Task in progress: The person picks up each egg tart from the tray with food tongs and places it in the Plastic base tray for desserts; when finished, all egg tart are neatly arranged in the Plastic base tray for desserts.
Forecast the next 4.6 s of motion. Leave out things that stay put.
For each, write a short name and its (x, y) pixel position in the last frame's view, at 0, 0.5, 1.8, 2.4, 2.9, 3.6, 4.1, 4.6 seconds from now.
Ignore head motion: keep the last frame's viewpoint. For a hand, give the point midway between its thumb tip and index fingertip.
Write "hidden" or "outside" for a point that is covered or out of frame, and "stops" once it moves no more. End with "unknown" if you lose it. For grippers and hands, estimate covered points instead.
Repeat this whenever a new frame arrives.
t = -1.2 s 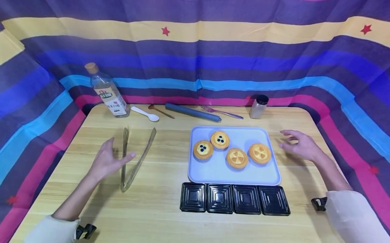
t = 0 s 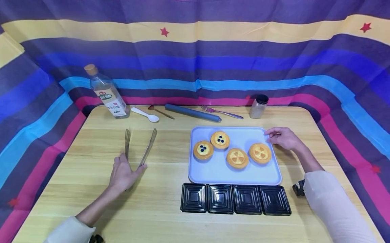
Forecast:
metal food tongs: (136, 157) (134, 154) (158, 151) (167, 154) (172, 151) (173, 151) (170, 152) (164, 159)
blueberry egg tart: (203, 150) (203, 150) (203, 150) (203, 150) (203, 150) (203, 150) (201, 151) (198, 157)
left hand: (131, 162) (127, 161) (154, 154) (165, 156) (170, 153) (171, 153) (167, 155) (161, 161)

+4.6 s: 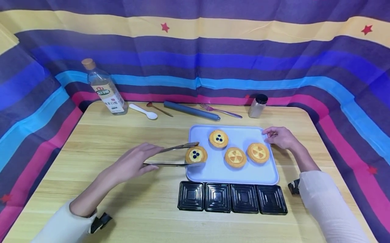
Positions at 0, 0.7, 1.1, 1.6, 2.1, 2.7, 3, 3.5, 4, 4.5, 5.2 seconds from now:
metal food tongs: (163, 157) (153, 177) (152, 191) (155, 193) (154, 193) (156, 192) (160, 186) (174, 166) (184, 144) (188, 138) (190, 138)
blueberry egg tart: (196, 156) (191, 174) (192, 190) (192, 195) stops
left hand: (159, 160) (150, 180) (149, 194) (151, 197) (151, 196) (154, 195) (158, 188) (172, 168) (181, 146) (185, 139) (189, 140)

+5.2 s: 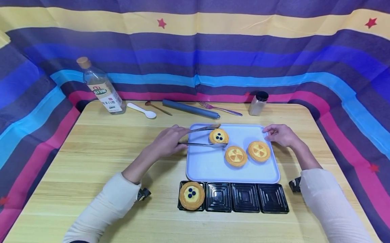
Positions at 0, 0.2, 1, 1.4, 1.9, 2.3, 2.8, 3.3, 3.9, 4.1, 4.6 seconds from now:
metal food tongs: (190, 138) (189, 138) (189, 138) (186, 139) (184, 150) (182, 163) (181, 180) (182, 189) (182, 190) (182, 189) (184, 185)
blueberry egg tart: (219, 138) (219, 138) (218, 137) (217, 139) (219, 150) (218, 165) (219, 184) (220, 195) stops
left hand: (188, 139) (188, 139) (187, 139) (183, 141) (182, 152) (177, 166) (177, 183) (180, 192) (179, 193) (180, 193) (181, 188)

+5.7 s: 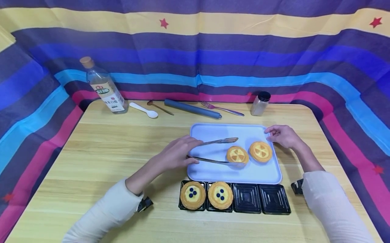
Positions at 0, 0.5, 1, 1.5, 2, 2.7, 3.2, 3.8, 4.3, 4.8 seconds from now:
metal food tongs: (205, 152) (206, 154) (206, 153) (207, 154) (208, 159) (212, 175) (213, 184) (213, 186) (214, 184) (215, 166)
egg tart with orange wedges: (238, 157) (238, 157) (237, 156) (238, 157) (242, 162) (249, 183) (249, 194) stops
left hand: (200, 154) (203, 156) (204, 156) (204, 156) (204, 161) (209, 177) (210, 187) (211, 189) (210, 187) (212, 168)

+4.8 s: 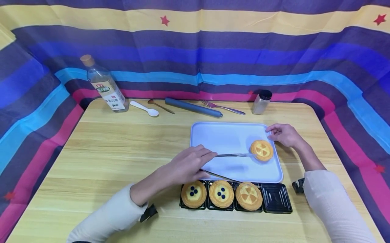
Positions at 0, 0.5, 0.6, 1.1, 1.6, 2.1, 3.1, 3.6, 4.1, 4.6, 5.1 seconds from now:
metal food tongs: (216, 165) (223, 150) (224, 149) (230, 146) (232, 146) (233, 147) (238, 158) (242, 171) (245, 179) (244, 181) (243, 182)
egg tart with orange wedges: (262, 151) (262, 151) (262, 151) (262, 151) (262, 151) (262, 151) (270, 166) (277, 182) (280, 193) (278, 195) (278, 196)
left hand: (213, 167) (219, 152) (220, 151) (226, 149) (229, 148) (230, 148) (235, 160) (239, 172) (243, 180) (242, 184) (242, 185)

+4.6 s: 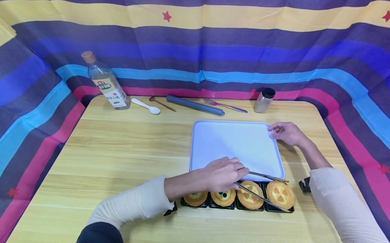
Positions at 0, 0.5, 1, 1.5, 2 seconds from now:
metal food tongs: (246, 180) (245, 181) (240, 183) (201, 169) (159, 157)
left hand: (244, 183) (244, 184) (235, 183) (201, 170) (159, 157)

